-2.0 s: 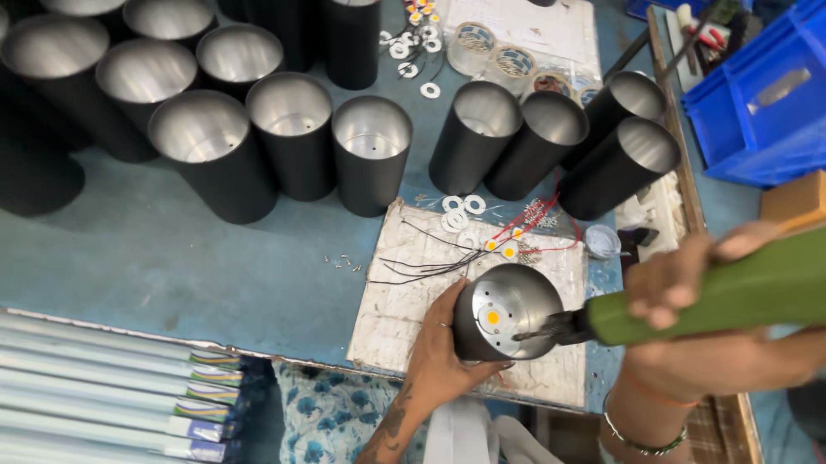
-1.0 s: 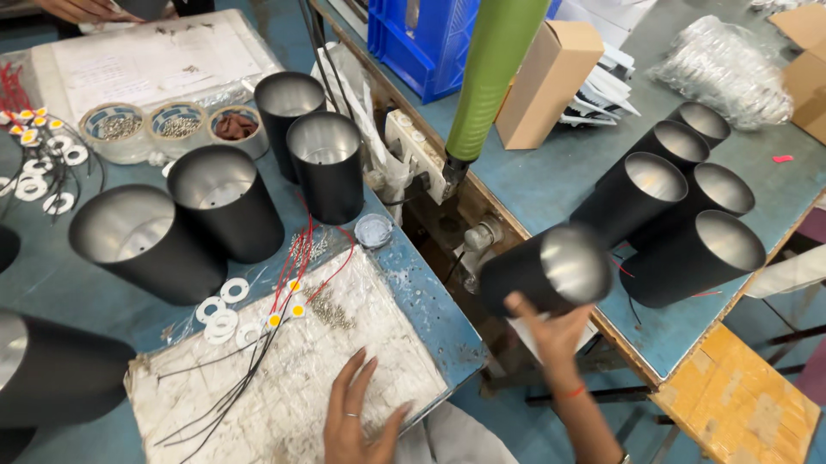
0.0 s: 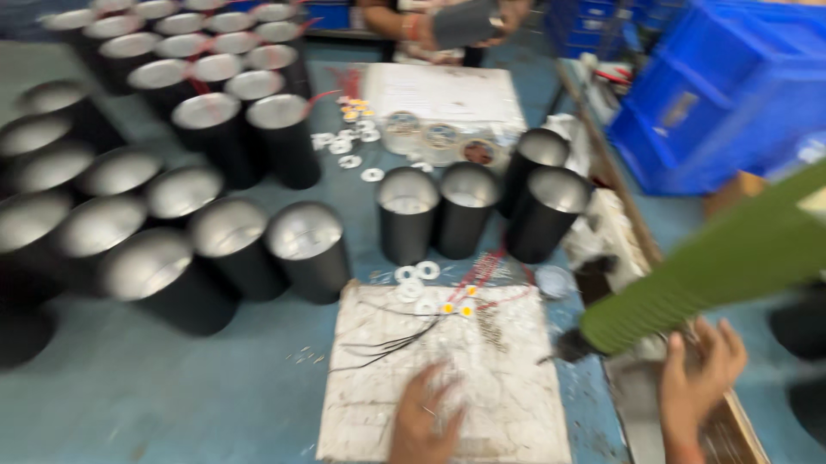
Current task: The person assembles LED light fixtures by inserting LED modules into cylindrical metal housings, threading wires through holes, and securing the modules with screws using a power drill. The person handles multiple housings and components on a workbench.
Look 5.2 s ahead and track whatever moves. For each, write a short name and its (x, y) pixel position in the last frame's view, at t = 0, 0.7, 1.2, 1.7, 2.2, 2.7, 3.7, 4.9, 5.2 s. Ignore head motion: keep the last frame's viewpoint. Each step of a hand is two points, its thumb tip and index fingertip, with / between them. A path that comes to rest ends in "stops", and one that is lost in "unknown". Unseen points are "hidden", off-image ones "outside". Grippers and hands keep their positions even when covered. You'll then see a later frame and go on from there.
black cylindrical housing: (311, 250) (302, 244) (385, 383) (429, 385) (420, 387) stops
LED module with red and black wires: (428, 309) (428, 309) (428, 309) (428, 309) (427, 308) (416, 291) (292, 377) (514, 429) (511, 424)
small paste applicator stick: hidden hidden hidden hidden hidden hidden (536, 377) (578, 289) (571, 292)
left hand: (463, 403)/(460, 370) (320, 256)/(288, 258) (380, 440)/(357, 413) (359, 386)/(359, 341) (433, 328)/(419, 321) (408, 295)/(401, 292) (287, 396)/(290, 382) (502, 441)/(506, 436) (499, 438)/(502, 432)
right hand: (673, 328)/(694, 317) (508, 394)/(505, 382) (487, 401)/(481, 388) (478, 388)/(470, 367) (469, 378)/(465, 368) (464, 384)/(460, 372) (527, 366)/(522, 356) (579, 288)/(579, 280) (579, 292)/(577, 284)

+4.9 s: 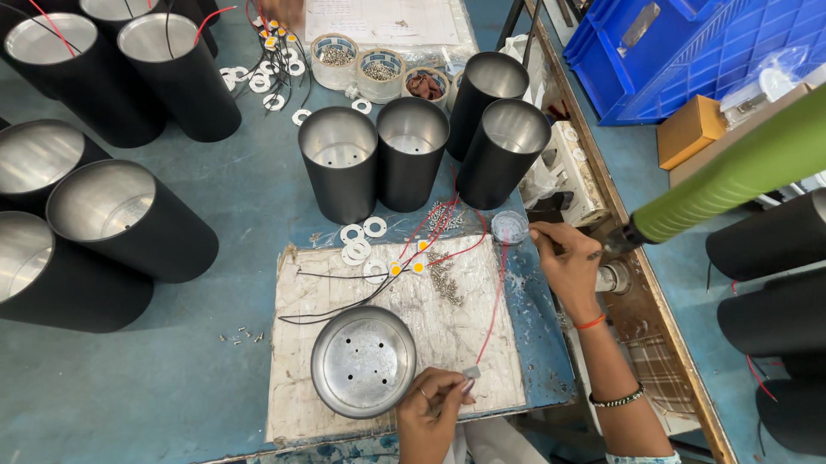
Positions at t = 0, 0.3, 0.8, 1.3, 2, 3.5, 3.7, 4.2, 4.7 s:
LED module with red and black wires: (471, 374) (468, 369) (466, 362) (470, 350) (472, 334) (480, 336) (482, 334) (481, 336) (474, 338)
small paste applicator stick: (532, 232) (525, 235) (524, 235) (528, 229) (531, 266) (493, 342) (494, 341) (506, 340) (545, 248)
left hand: (460, 385)/(464, 380) (457, 382)/(460, 377) (458, 380)/(460, 373) (461, 368)/(462, 359) (467, 355)/(466, 348) (474, 356)/(476, 346) (475, 356)/(477, 346) (474, 356)/(476, 346) (467, 358)/(468, 347)
right hand: (533, 231)/(533, 222) (533, 234)/(531, 226) (531, 230)/(530, 222) (561, 208)/(558, 214) (550, 267)/(544, 257) (505, 355)/(505, 353) (508, 351)/(510, 352) (530, 352)/(528, 344) (562, 257)/(559, 246)

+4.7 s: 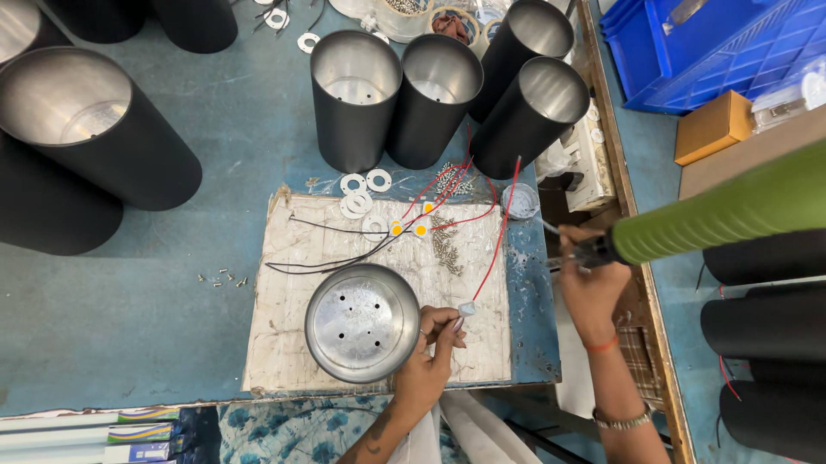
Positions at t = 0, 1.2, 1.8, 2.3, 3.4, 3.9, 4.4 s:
black cylindrical housing: (363, 324) (385, 308) (390, 322) stops
LED module with red and black wires: (466, 309) (345, 307) (408, 319) (384, 309) (422, 288) stops
left hand: (453, 328)/(457, 317) (335, 328)/(333, 318) (369, 360)/(380, 323) (259, 370)/(272, 312) (350, 333)/(346, 323) (357, 324)/(352, 314) (352, 333)/(348, 318)
right hand: (566, 240)/(566, 228) (376, 366)/(387, 283) (501, 316)/(511, 312) (513, 278)/(509, 275) (440, 314)/(448, 303) (435, 314)/(439, 299) (433, 321)/(439, 302)

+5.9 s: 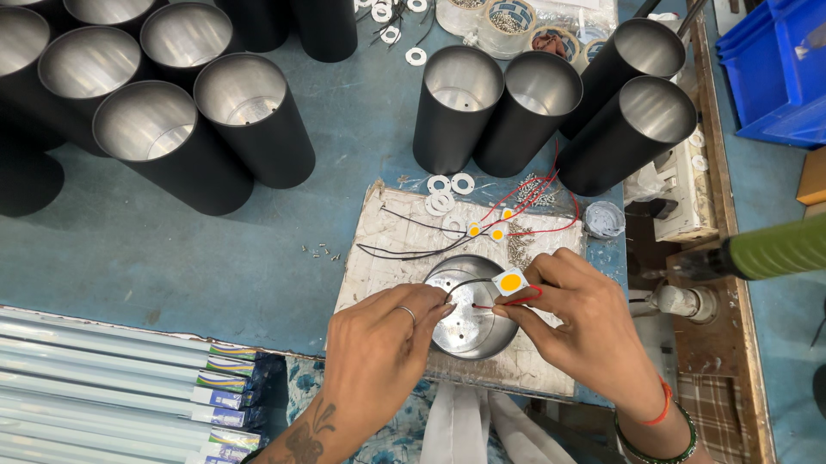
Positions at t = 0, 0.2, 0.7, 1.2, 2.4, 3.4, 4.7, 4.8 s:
black cylindrical housing: (470, 307) (470, 307) (470, 307) (470, 307) (470, 307) (470, 307) (467, 344) (467, 344)
LED module with red and black wires: (510, 282) (510, 282) (482, 283) (457, 269) (473, 274) (467, 285) (467, 328) (465, 325)
left hand: (440, 309)/(439, 300) (442, 311)/(438, 302) (436, 315)/(433, 299) (415, 316)/(416, 300) (439, 298)/(435, 288) (443, 304)/(436, 295) (433, 363)/(433, 352) (433, 365)/(433, 352)
right hand: (507, 316)/(514, 298) (507, 315)/(515, 299) (500, 311)/(498, 293) (477, 304)/(473, 282) (486, 298)/(489, 286) (489, 292)/(488, 281) (489, 333)/(483, 325) (490, 330)/(481, 322)

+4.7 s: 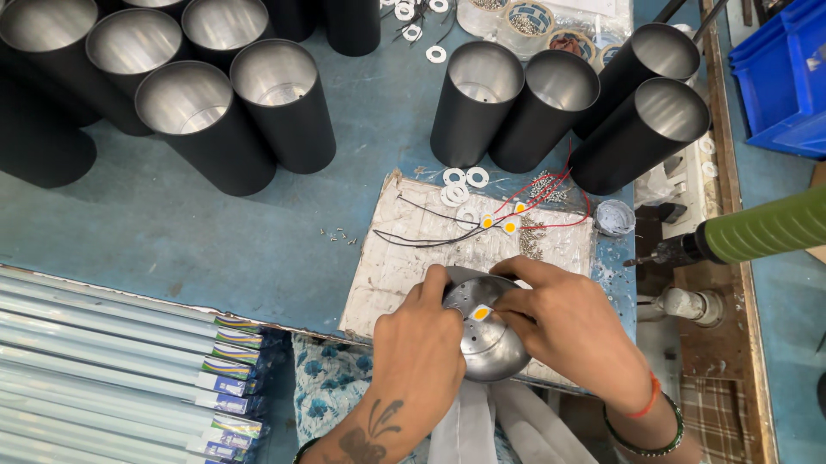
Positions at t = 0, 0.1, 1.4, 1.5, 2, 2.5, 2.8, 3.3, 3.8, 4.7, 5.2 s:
black cylindrical housing: (483, 325) (483, 325) (489, 311) (490, 308) (502, 360) (537, 358) (527, 349) (514, 338) (491, 322) (482, 328) (483, 331)
LED module with red and black wires: (480, 313) (479, 311) (486, 301) (484, 299) (493, 321) (529, 329) (510, 324) (497, 317) (469, 313) hidden hidden
left hand: (446, 346)/(446, 335) (445, 348)/(445, 336) (507, 386)/(466, 279) (500, 362)/(469, 279) (521, 414)/(457, 325) (552, 418)/(493, 326) (550, 405)/(490, 316) (526, 384)/(480, 311) (492, 371)/(460, 298) (499, 385)/(476, 309) (505, 386)/(477, 311)
right hand: (502, 318)/(496, 311) (503, 316)/(495, 307) (511, 307)/(506, 286) (517, 303)/(511, 273) (520, 342)/(503, 326) (509, 353)/(488, 334) (507, 351)/(489, 330) (497, 313)/(492, 284) (562, 324)/(560, 312) (493, 340)/(486, 325) (493, 347)/(489, 334)

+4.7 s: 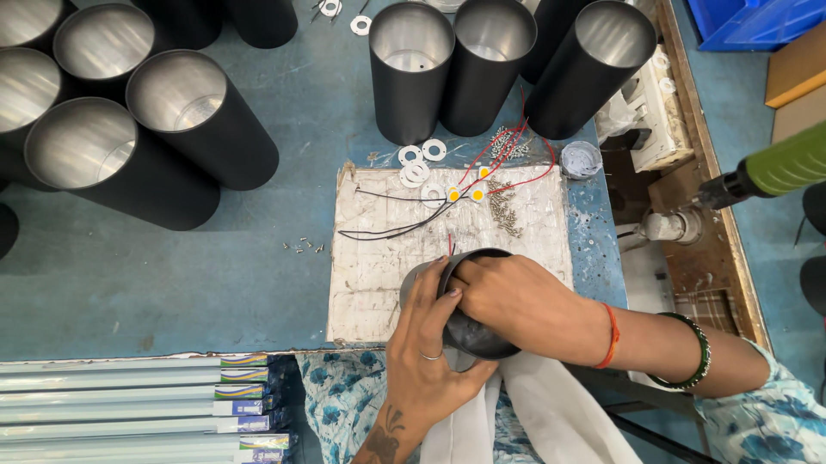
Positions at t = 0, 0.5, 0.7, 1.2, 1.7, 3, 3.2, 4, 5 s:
black cylindrical housing: (467, 304) (468, 308) (469, 307) (471, 302) (468, 302) (468, 302) (463, 302) (463, 302) (453, 293)
left hand: (497, 354)/(456, 290) (503, 354)/(457, 292) (504, 353)/(457, 291) (489, 357)/(446, 287) (490, 356)/(445, 288) (493, 353)/(444, 287) (488, 350)/(434, 287) (482, 352)/(423, 284) (480, 339)/(414, 273)
right hand: (483, 311)/(473, 299) (484, 319)/(478, 306) (486, 321)/(479, 307) (499, 309)/(473, 295) (494, 311)/(471, 296) (490, 307)/(483, 301) (488, 312)/(470, 302) (477, 298)/(462, 289) (461, 297)/(460, 289)

